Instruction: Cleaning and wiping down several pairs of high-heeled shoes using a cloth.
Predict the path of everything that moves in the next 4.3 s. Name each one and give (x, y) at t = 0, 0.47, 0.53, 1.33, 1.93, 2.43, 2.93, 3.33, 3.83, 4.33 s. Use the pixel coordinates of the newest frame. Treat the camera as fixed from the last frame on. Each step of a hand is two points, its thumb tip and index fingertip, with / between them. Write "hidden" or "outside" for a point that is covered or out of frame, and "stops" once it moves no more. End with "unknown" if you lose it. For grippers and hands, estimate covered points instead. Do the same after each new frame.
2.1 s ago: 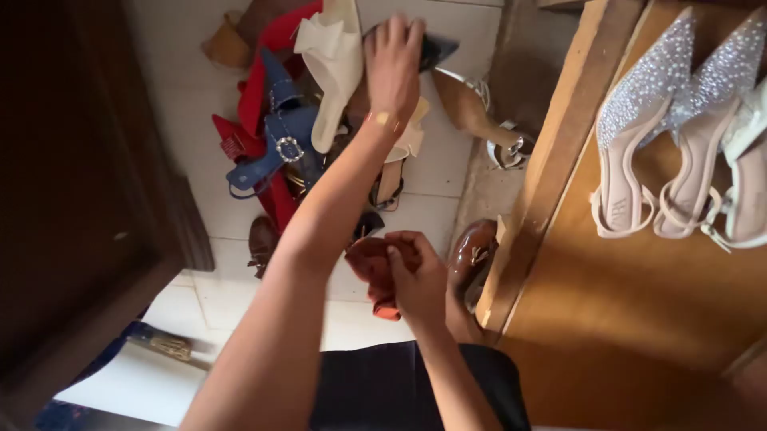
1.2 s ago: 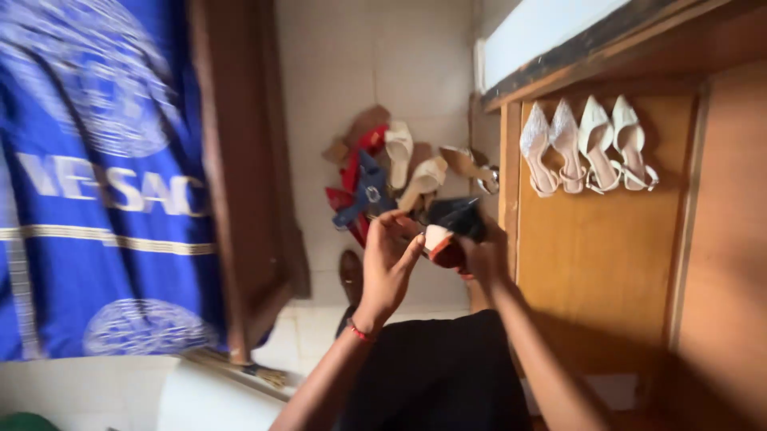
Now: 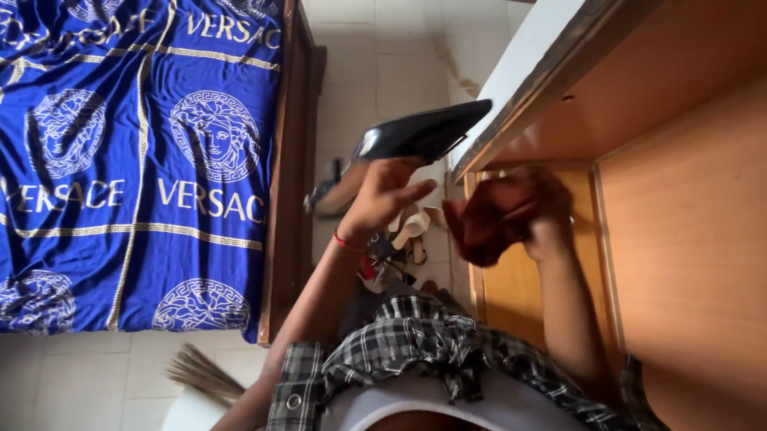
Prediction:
black pointed high-heeled shoe: (401, 140) (404, 197) (386, 214) (466, 159) (434, 169) (426, 175) (380, 220) (440, 170) (444, 111) (469, 158)
rust-red cloth: (494, 218) (460, 147) (451, 163) (520, 160) (489, 160) (469, 159) (458, 162) (498, 133) (449, 148) (506, 106)
left hand: (426, 181)/(424, 167) (465, 200)/(478, 185) (463, 203)/(477, 186) (451, 231)/(451, 194) (448, 228)/(466, 179) (445, 226)/(448, 190) (436, 228)/(445, 200) (436, 232)/(447, 207) (411, 173)/(434, 136) (446, 213)/(460, 169)
right hand: (508, 179)/(503, 173) (455, 181)/(460, 147) (427, 200)/(411, 173) (543, 151)/(555, 129) (473, 161)/(499, 112) (459, 138)/(473, 124) (412, 188)/(397, 176) (489, 123)/(477, 126) (455, 172)/(475, 124) (507, 97)/(529, 53)

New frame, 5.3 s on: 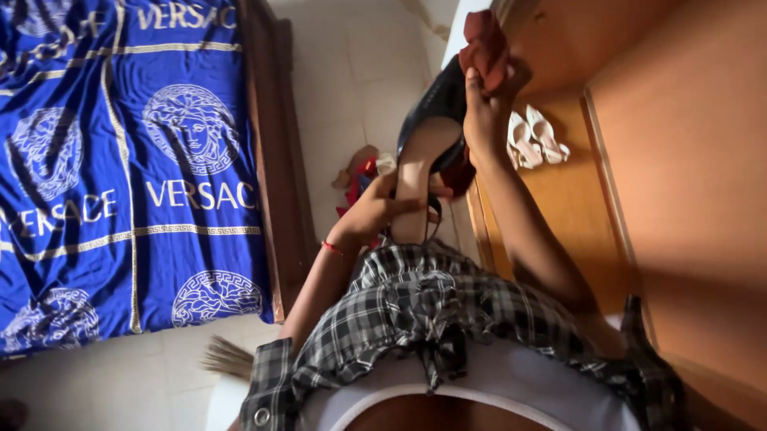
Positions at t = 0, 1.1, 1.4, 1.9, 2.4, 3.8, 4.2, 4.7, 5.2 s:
black pointed high-heeled shoe: (427, 134) (401, 116) (349, 103) (339, 110) (388, 98) (330, 95) (363, 97) (369, 112) (401, 130)
rust-red cloth: (482, 66) (445, 106) (399, 147) (409, 181) (408, 177) (423, 203) (386, 170) (411, 194) (433, 123)
left hand: (424, 203)/(431, 170) (406, 183)/(396, 125) (317, 131)/(356, 89) (301, 109)/(357, 82) (353, 123)/(403, 105) (341, 108)/(327, 91) (362, 124)/(323, 95) (349, 125)/(365, 120) (406, 163)/(419, 129)
right hand: (476, 72)/(499, 55) (417, 134)/(406, 116) (416, 177)/(406, 179) (446, 186)/(419, 160) (412, 145)/(391, 98) (413, 172)/(410, 182) (389, 154)/(391, 151) (415, 174)/(412, 172) (440, 117)/(462, 78)

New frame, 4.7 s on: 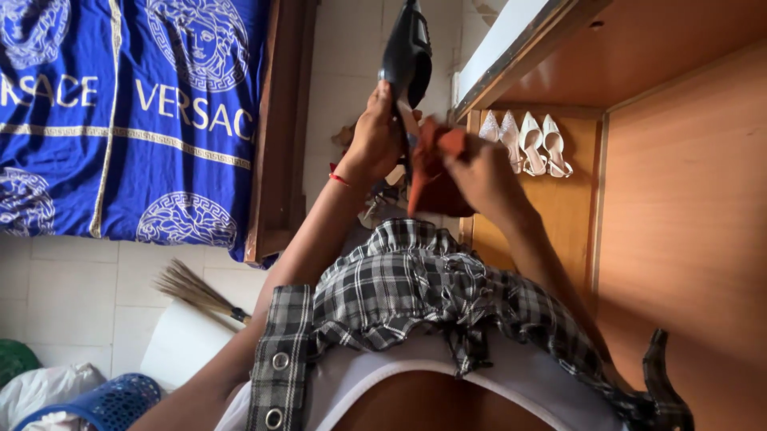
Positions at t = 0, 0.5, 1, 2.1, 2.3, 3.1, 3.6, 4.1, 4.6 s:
black pointed high-heeled shoe: (406, 74) (437, 100) (469, 129) (458, 121) (459, 124) (445, 159) (421, 76) (450, 144) (412, 104)
rust-red cloth: (435, 170) (471, 101) (529, 77) (517, 102) (507, 118) (488, 83) (436, 110) (510, 76) (449, 136)
left hand: (384, 83)/(399, 83) (433, 138)/(453, 105) (469, 152)/(432, 84) (443, 144)/(440, 62) (444, 145)/(431, 60) (449, 150)/(463, 155) (416, 104)/(440, 114) (459, 173)/(474, 172) (414, 126)/(420, 142)
right hand: (445, 150)/(441, 147) (481, 96)/(514, 59) (561, 53)/(543, 36) (511, 124)/(507, 95) (505, 129)/(501, 102) (508, 76)/(522, 26) (457, 134)/(469, 101) (546, 47)/(539, 14) (475, 135)/(457, 105)

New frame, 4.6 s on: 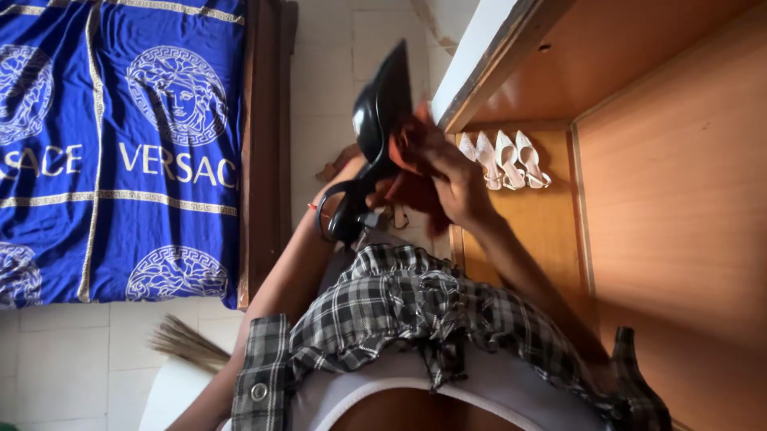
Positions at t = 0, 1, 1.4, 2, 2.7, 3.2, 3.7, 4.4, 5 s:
black pointed high-heeled shoe: (379, 134) (424, 116) (348, 97) (346, 110) (334, 103) (382, 100) (402, 102) (368, 94) (450, 145)
rust-red cloth: (413, 162) (393, 185) (386, 193) (385, 202) (366, 186) (431, 151) (465, 148) (416, 167) (543, 133)
left hand: (384, 154)/(391, 168) (424, 166)/(417, 125) (317, 125)/(344, 119) (303, 98)/(375, 86) (298, 102)/(356, 88) (383, 122)/(404, 127) (424, 143)/(395, 111) (382, 122)/(355, 82) (420, 192)/(442, 141)
right hand: (438, 158)/(416, 133) (431, 129)/(438, 111) (405, 188)/(389, 198) (410, 190)/(388, 179) (368, 203)/(361, 179) (437, 180)/(424, 176) (451, 140)/(442, 132) (403, 199)/(398, 171) (568, 128)/(595, 89)

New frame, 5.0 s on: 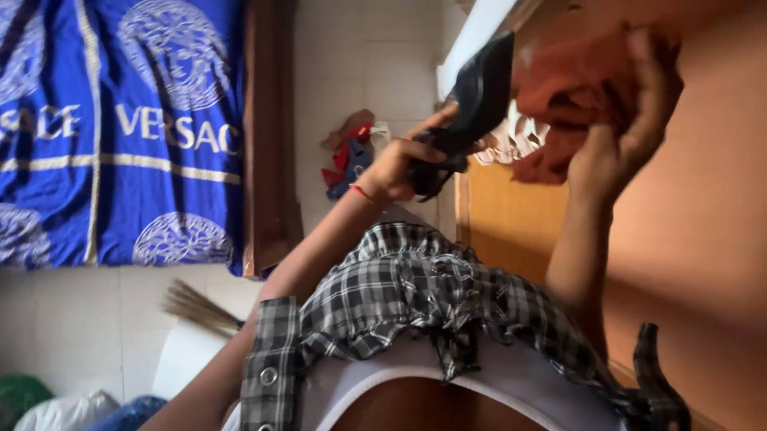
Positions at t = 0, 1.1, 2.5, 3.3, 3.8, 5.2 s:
black pointed high-heeled shoe: (471, 110) (462, 164) (413, 139) (391, 135) (386, 92) (349, 125)
rust-red cloth: (578, 98) (515, 96) (438, 77) (454, 76) (428, 146) (417, 105)
left hand: (436, 161)/(462, 106) (406, 208)/(451, 149) (362, 218)/(399, 158) (327, 146)/(371, 134) (336, 133)/(374, 102) (377, 177)/(387, 146)
right hand: (607, 92)/(644, 47) (544, 88)/(551, 57) (448, 67)/(443, 40) (408, 69)/(382, 48) (461, 133)/(472, 108) (382, 137)/(399, 73)

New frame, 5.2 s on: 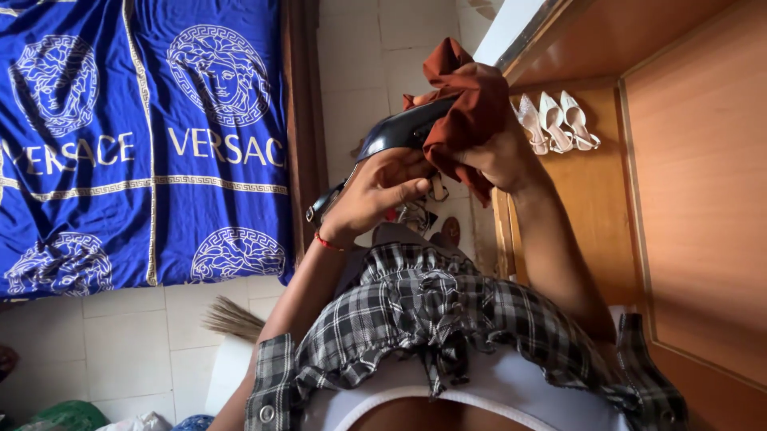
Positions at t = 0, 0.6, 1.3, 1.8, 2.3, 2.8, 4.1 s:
black pointed high-heeled shoe: (393, 135) (397, 132) (395, 136) (409, 145) (378, 195) (405, 149) (424, 116)
rust-red cloth: (465, 110) (477, 115) (454, 124) (502, 116) (414, 118) (526, 84) (469, 86)
left hand: (426, 184)/(431, 152) (426, 180)/(434, 152) (404, 171)/(403, 156) (447, 197)/(453, 169) (406, 154)/(419, 140) (427, 189)/(446, 153) (436, 183)/(432, 154)
right hand: (431, 144)/(445, 80) (442, 139)/(467, 82) (425, 146)/(446, 107) (506, 83)/(502, 75) (384, 169)/(390, 147) (506, 84)/(504, 75) (462, 95)/(495, 60)

